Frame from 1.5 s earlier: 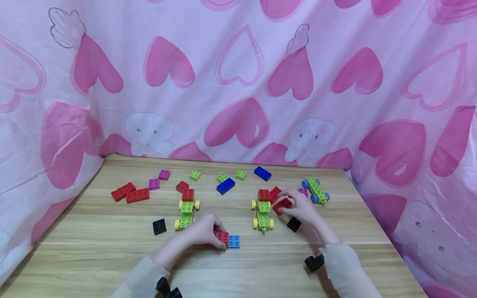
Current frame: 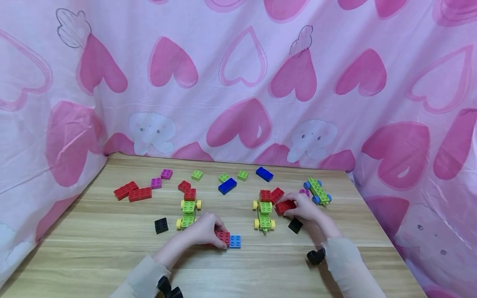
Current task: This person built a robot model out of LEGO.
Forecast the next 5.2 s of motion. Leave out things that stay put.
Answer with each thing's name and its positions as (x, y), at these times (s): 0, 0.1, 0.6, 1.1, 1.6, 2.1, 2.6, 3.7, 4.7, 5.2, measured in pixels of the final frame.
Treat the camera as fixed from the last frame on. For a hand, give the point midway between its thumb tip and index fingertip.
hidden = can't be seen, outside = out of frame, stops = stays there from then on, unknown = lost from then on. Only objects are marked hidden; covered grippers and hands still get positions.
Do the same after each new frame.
long red brick: (285, 207) (286, 205) (288, 196) (271, 200) (249, 221) (244, 234) (241, 237) stops
right hand: (282, 209) (283, 207) (284, 197) (266, 201) (244, 223) (236, 238) (235, 242) stops

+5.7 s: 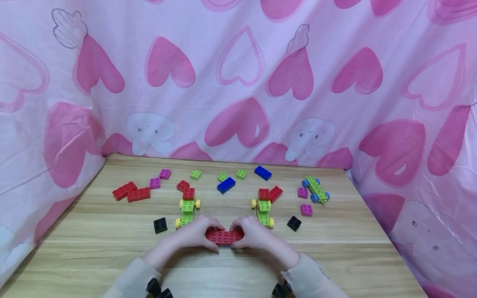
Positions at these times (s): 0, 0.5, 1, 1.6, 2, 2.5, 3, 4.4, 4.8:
long red brick: (237, 237) (234, 237) (230, 237) (230, 236) (230, 233) (231, 226) (232, 216) (233, 205) (232, 206)
red brick on light blue plate: (220, 238) (219, 238) (218, 237) (217, 237) (217, 235) (218, 227) (220, 217) (220, 207) (219, 207)
green yellow-wheeled base with red top: (188, 209) (188, 209) (188, 209) (188, 209) (188, 209) (188, 210) (189, 212) (211, 232) (210, 231)
left hand: (223, 243) (214, 235) (200, 205) (190, 191) (190, 192) (191, 193) (192, 195) (216, 217) (215, 217)
right hand: (231, 243) (223, 241) (217, 242) (215, 242) (215, 239) (215, 231) (217, 219) (218, 209) (217, 210)

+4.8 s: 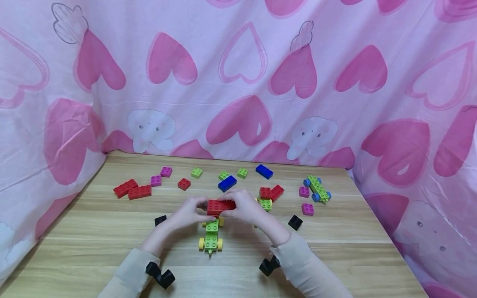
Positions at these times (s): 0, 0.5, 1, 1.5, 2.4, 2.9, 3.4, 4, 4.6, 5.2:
long red brick: (233, 204) (233, 205) hidden hidden hidden hidden hidden hidden (243, 209) (243, 209)
left hand: (216, 216) (216, 215) (218, 214) (217, 215) (216, 216) (216, 216) (216, 215) (216, 215) (214, 207) (233, 201)
right hand: (218, 209) (218, 209) (218, 210) (216, 210) (210, 209) (210, 209) (210, 210) (210, 209) (235, 190) (264, 188)

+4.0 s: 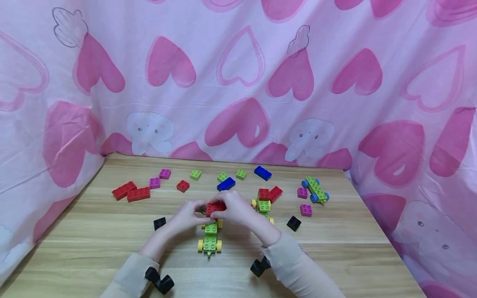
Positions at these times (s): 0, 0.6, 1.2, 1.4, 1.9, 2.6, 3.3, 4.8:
red brick on light blue plate: (217, 207) (222, 209) (222, 209) (222, 209) (227, 208) (228, 205) (228, 201) hidden
green yellow-wheeled base with red top: (264, 207) (264, 207) (264, 207) (264, 207) (264, 208) (259, 214) (251, 223) (250, 224)
left hand: (215, 216) (213, 208) (232, 202) (239, 205) (242, 212) (241, 209) (242, 205) (249, 203)
right hand: (209, 211) (234, 191) (263, 189) (264, 192) (264, 194) (256, 200) (245, 208) (244, 209)

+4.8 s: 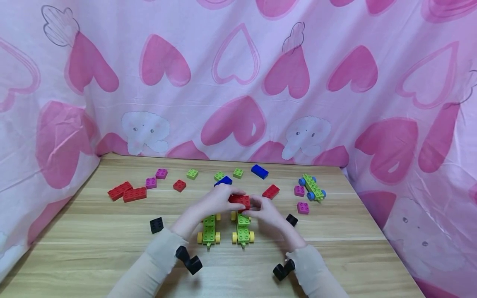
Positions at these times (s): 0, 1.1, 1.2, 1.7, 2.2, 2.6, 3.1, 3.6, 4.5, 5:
left hand: (246, 202) (247, 203) (247, 203) (247, 204) (247, 204) (247, 204) (246, 204) (246, 202) (219, 192) (185, 190)
right hand: (241, 208) (241, 209) (241, 209) (241, 210) (241, 210) (242, 210) (241, 209) (241, 210) (237, 200) (223, 202)

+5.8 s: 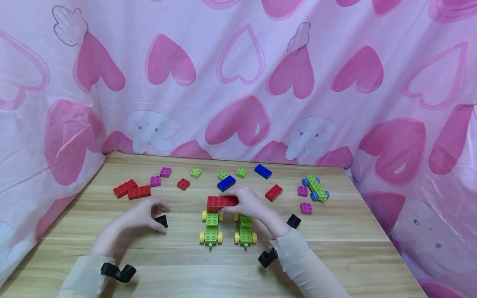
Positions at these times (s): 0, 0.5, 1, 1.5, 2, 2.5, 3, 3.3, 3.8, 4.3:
black square brick: (161, 222) (161, 222) (167, 214) (183, 199) (197, 196) (203, 198) (206, 199) stops
left hand: (167, 220) (165, 226) (171, 218) (186, 201) (201, 196) (208, 199) (211, 199) stops

